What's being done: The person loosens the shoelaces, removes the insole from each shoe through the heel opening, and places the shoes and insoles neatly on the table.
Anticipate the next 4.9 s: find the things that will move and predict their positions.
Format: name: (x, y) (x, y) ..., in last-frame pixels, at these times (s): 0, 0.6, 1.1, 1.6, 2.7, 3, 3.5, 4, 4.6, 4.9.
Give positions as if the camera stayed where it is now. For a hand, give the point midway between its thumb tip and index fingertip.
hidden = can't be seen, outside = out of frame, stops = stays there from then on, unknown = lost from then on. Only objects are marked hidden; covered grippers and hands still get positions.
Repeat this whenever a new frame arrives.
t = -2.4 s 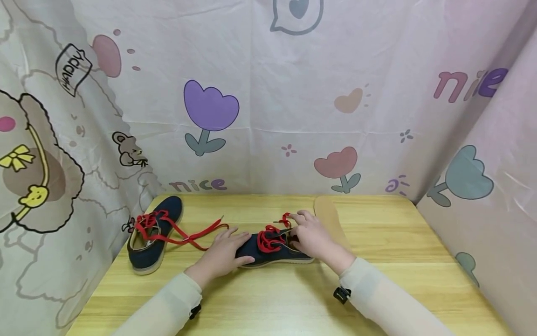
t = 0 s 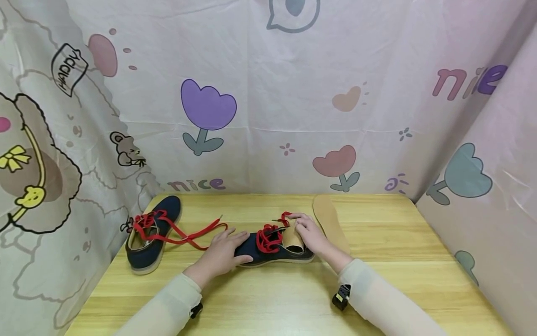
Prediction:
tan insole: (292, 238) (292, 237) (296, 234) (298, 236) (328, 234) (335, 235) (343, 231) (352, 227) (361, 219) (365, 219)
right hand: (293, 231) (286, 231) (298, 223) (299, 227) (330, 226) (334, 230) (339, 226) (349, 223) (361, 216) (368, 215)

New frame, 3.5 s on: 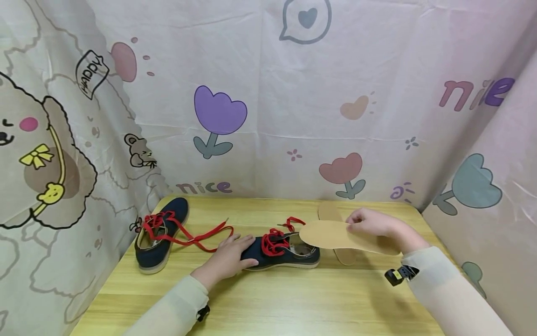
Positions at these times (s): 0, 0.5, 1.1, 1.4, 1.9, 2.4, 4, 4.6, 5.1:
tan insole: (349, 236) (358, 233) (366, 225) (371, 225) (376, 226) (377, 230) (377, 238) stops
right hand: (345, 232) (355, 229) (367, 222) (373, 221) (379, 225) (381, 229) (388, 230) (377, 227) (365, 225)

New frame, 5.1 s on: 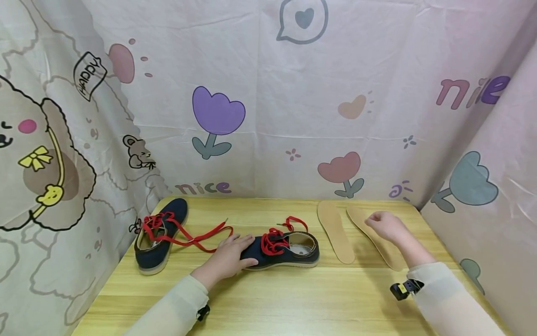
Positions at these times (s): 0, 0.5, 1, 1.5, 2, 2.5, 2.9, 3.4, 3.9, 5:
right hand: (364, 224) (348, 224) (331, 229) (316, 238) (311, 243) (313, 249) (313, 250) (307, 245) (306, 256) (297, 258)

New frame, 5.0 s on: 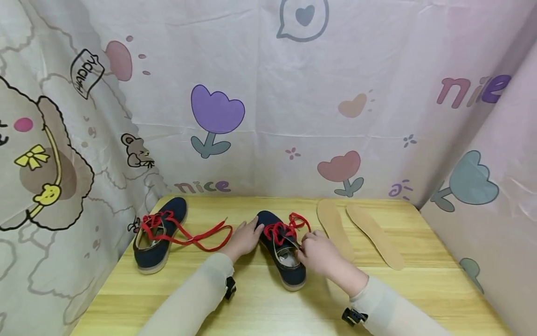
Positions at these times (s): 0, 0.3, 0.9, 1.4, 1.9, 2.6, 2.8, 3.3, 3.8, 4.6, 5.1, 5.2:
navy shoe with red laces: (282, 248) (281, 248) (277, 246) (275, 246) (276, 247) (276, 246) (276, 247) (276, 247) (276, 245) (261, 240) (244, 240) (240, 240)
left hand: (255, 223) (257, 225) (261, 217) (262, 216) (261, 222) (264, 225) (268, 226) (279, 232) (287, 238) (266, 236) (247, 234) (244, 234)
right hand: (297, 257) (296, 256) (287, 255) (284, 255) (285, 258) (292, 254) (294, 253) (300, 253) (308, 248) (317, 243) (325, 241) (326, 241)

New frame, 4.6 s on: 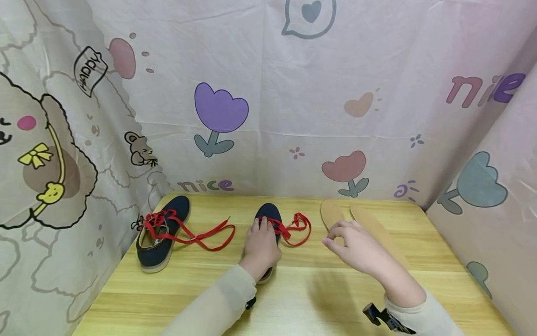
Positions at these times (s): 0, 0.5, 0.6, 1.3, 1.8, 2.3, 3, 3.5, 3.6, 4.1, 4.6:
navy shoe with red laces: (264, 241) (246, 240) (242, 240) (225, 237) (213, 236) (205, 235) (199, 234) stops
left hand: (269, 236) (250, 234) (247, 234) unknown
right hand: (321, 245) (329, 244) (330, 243) (342, 240) (351, 237) (357, 235) (368, 232) (376, 232) stops

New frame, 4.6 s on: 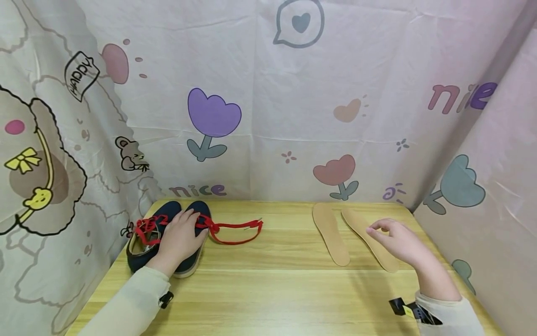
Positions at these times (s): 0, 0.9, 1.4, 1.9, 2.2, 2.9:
left hand: (195, 224) (217, 226) (231, 226) (247, 226) (255, 224) (261, 213)
right hand: (364, 233) (351, 231) (337, 231) (326, 228) (321, 224) (315, 214)

